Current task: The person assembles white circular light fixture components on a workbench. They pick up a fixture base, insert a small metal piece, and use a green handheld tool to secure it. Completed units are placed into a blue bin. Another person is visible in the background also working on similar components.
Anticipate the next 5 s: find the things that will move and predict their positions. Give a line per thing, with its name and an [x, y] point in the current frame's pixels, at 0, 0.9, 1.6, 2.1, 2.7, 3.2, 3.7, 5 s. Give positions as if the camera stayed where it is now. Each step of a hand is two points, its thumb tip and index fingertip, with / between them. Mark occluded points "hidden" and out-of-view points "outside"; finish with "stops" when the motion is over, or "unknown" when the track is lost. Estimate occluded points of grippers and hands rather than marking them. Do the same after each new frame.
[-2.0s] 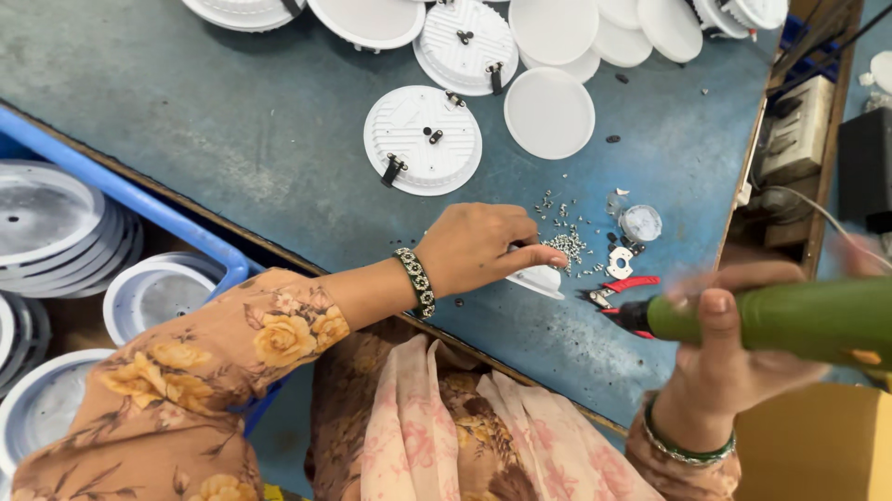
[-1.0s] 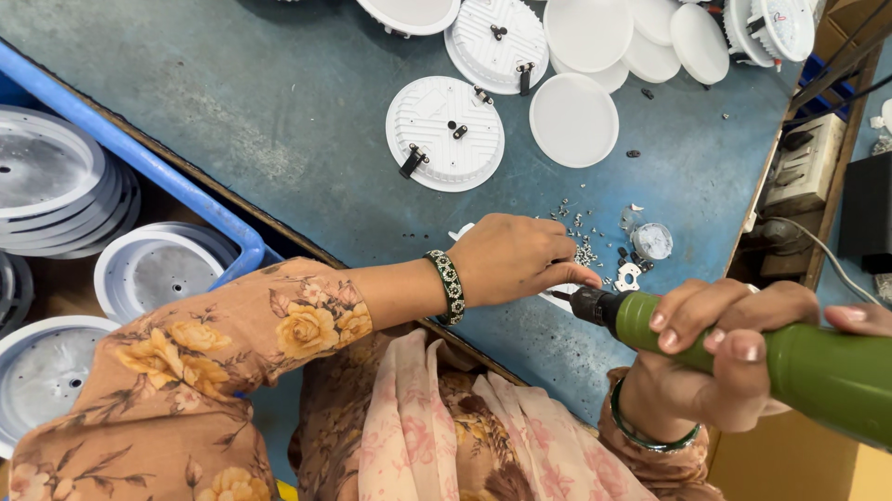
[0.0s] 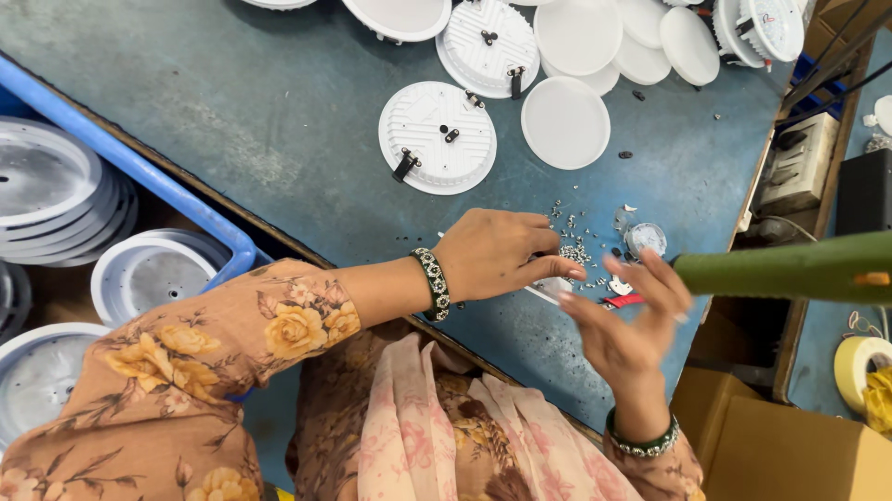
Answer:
white round fixture housing: [510, 270] [524, 247] [514, 226] [515, 217] [440, 151] outside [161, 290] [151, 292]
white diffuser disc: hidden hidden [532, 242] [530, 241] [567, 182] [556, 151] stops
left hand: [575, 275]/[536, 264] [559, 275]/[543, 229] [541, 219]/[520, 192] [539, 213]/[516, 189] [449, 72]/[412, 93] outside [127, 239]/[133, 228] [288, 166]/[304, 162]
right hand: [572, 300]/[574, 299] [587, 285]/[595, 270] [560, 255]/[583, 231] [548, 247]/[580, 238] [581, 222]/[592, 222] [518, 212]/[536, 186] [499, 262]/[504, 243] [488, 271]/[483, 248]

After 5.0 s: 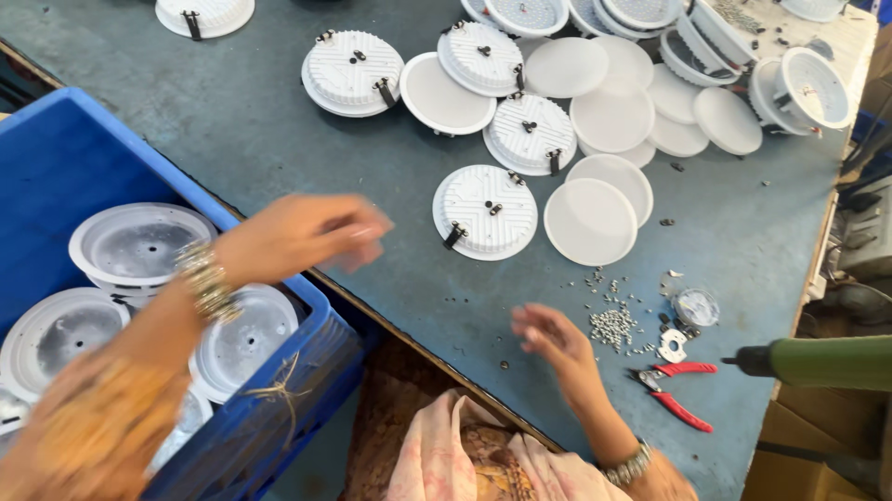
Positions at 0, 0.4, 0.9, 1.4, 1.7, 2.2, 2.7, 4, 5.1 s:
green electric screwdriver: [822, 362] [822, 362] [822, 362] [822, 362] [822, 362] [822, 362] [839, 426] [839, 420] [851, 475]
white round light fixture with black clips: [484, 212] [484, 212] [499, 206] [567, 295] [556, 309] [561, 331] [567, 343] [566, 350] [574, 324]
left hand: [359, 237]/[370, 233] [485, 154]/[447, 154] [512, 166]/[496, 167] [537, 232]/[531, 208] [569, 283]/[574, 260] [581, 293]/[547, 304] [613, 337]/[565, 332] [622, 342]/[579, 334] [607, 346]/[588, 307]
right hand: [533, 333]/[528, 310] [532, 256]/[527, 239] [544, 258]/[540, 240] [591, 295]/[614, 271] [574, 314]/[595, 293] [593, 367]/[653, 368] [865, 432]/outside [868, 415]/outside [637, 351]/[638, 340]

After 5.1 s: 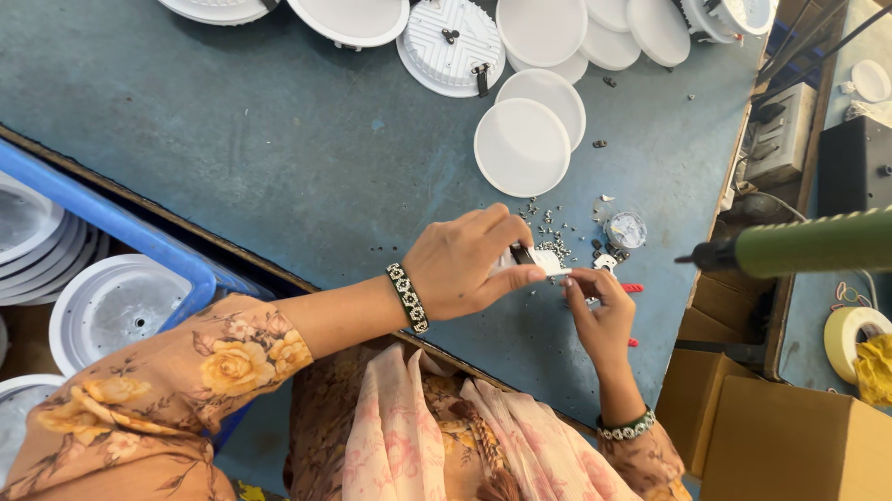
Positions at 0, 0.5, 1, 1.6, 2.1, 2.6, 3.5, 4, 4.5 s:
green electric screwdriver: [801, 246] [801, 246] [801, 246] [801, 246] [784, 229] [694, 316] [656, 319] [693, 276] [730, 383]
white round light fixture with black clips: [507, 263] [497, 227] [530, 223] [488, 250] [484, 270] [479, 274] [476, 267] stops
left hand: [543, 282]/[523, 242] [497, 199]/[484, 176] [509, 207]/[513, 161] [516, 245]/[501, 220] [531, 242]/[488, 248] [545, 245]/[497, 256] [548, 233]/[506, 248] [543, 233]/[500, 247] [541, 241]/[504, 246]
right hand: [572, 278]/[573, 267] [562, 266]/[553, 245] [557, 244]/[576, 217] [511, 262]/[529, 234] [774, 213]/[869, 201] [652, 321]/[684, 288] [616, 284]/[649, 272] [701, 252]/[767, 217] [540, 270]/[517, 268]

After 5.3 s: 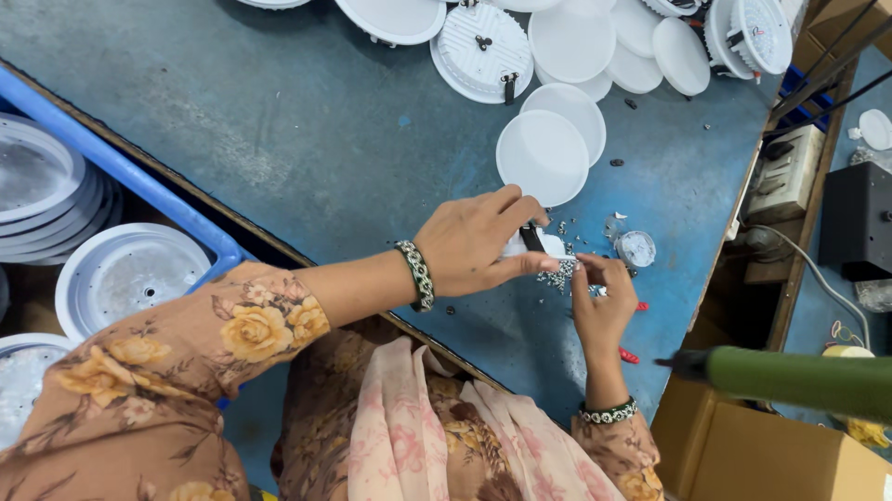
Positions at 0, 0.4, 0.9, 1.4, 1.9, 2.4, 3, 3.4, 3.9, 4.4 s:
white round light fixture with black clips: [510, 248] [509, 257] [502, 207] [501, 206] [503, 199] [506, 199] [497, 202] [496, 204] [492, 192] [491, 210]
left hand: [554, 268]/[536, 221] [516, 308]/[526, 263] [523, 227]/[513, 187] [522, 226]/[511, 188] [522, 216]/[509, 181] [522, 214]/[509, 179] [514, 197]/[500, 166] [514, 199]/[500, 169] [507, 172]/[496, 146] [489, 248]/[498, 220]
right hand: [579, 266]/[585, 254] [578, 274]/[592, 254] [547, 258]/[573, 229] [532, 227]/[566, 203] [515, 235]/[545, 208] [526, 212]/[549, 201] [522, 219]/[557, 184] [531, 206]/[543, 193] [542, 237]/[548, 230] [571, 251]/[574, 242]

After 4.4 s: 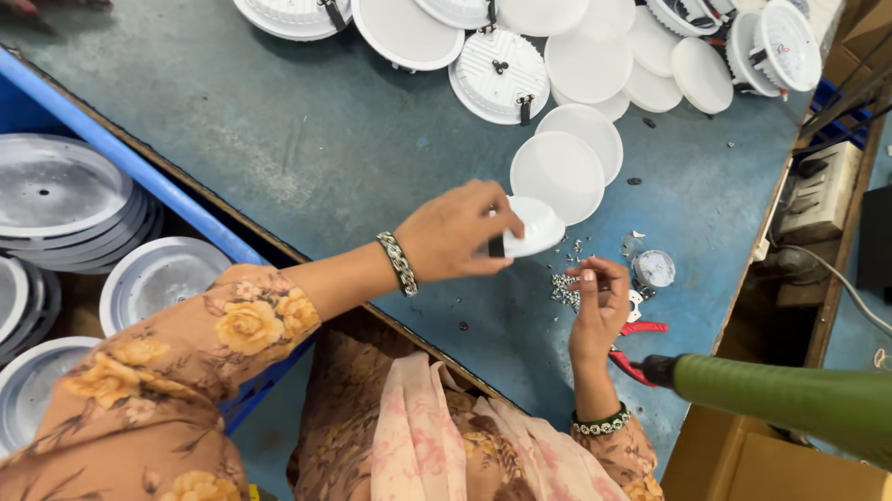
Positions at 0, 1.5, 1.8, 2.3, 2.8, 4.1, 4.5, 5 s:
white round light fixture with black clips: [505, 228] [491, 212] [490, 210] [495, 198] [496, 200] [485, 204] [479, 205] [478, 201]
left hand: [502, 266]/[512, 238] [515, 195]/[513, 178] [515, 185]/[511, 171] [518, 176]/[516, 161] [521, 178]/[517, 161] [503, 178]/[502, 168] [498, 169]/[496, 162] [498, 158]/[494, 158]
right hand: [588, 270]/[591, 261] [510, 221]/[517, 212] [504, 222]/[524, 190] [531, 173]/[535, 179] [535, 175]/[537, 182] [498, 215]/[494, 211] [485, 219]/[507, 179] [483, 194]/[481, 180]

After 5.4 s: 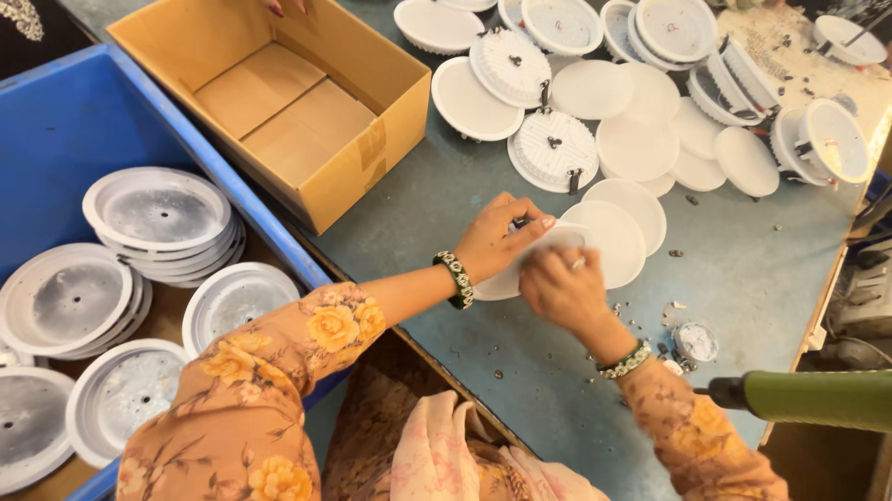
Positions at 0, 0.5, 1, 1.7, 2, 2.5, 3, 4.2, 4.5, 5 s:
white round light fixture with black clips: [527, 262] [538, 252] [535, 284] [530, 293] [534, 295] [551, 307] [547, 277] [550, 281] [541, 289] [530, 286]
left hand: [550, 228]/[547, 226] [508, 176]/[521, 195] [522, 197]/[535, 222] [535, 224]/[526, 240] [521, 223]/[531, 234] [553, 263]/[539, 253] [570, 268]/[575, 247] [571, 270]/[576, 256] [553, 268]/[562, 260] [550, 262]/[557, 253]
right hand: [530, 269]/[528, 265] [587, 299]/[603, 280] [588, 315]/[606, 292] [587, 323]/[594, 305] [592, 324]/[597, 307] [608, 302]/[619, 289] [588, 254]/[599, 252] [594, 275]/[599, 269] [585, 289]/[589, 278] [571, 293]/[580, 271]

